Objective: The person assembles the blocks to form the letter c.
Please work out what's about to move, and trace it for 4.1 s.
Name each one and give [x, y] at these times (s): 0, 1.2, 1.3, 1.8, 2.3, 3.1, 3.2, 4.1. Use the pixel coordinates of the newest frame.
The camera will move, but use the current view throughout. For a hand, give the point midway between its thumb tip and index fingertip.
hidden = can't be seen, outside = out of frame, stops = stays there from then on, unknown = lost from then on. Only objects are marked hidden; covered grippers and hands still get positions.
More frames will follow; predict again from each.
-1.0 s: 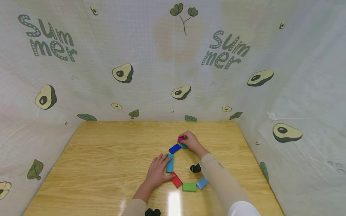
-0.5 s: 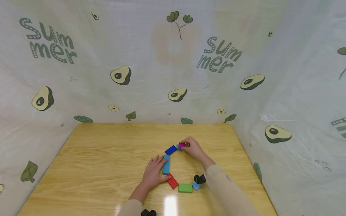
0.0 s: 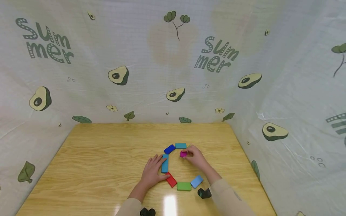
small magenta block: [183, 154] [201, 168] [203, 169] [204, 172] stops
right hand: [184, 157] [202, 171] [203, 172] stops

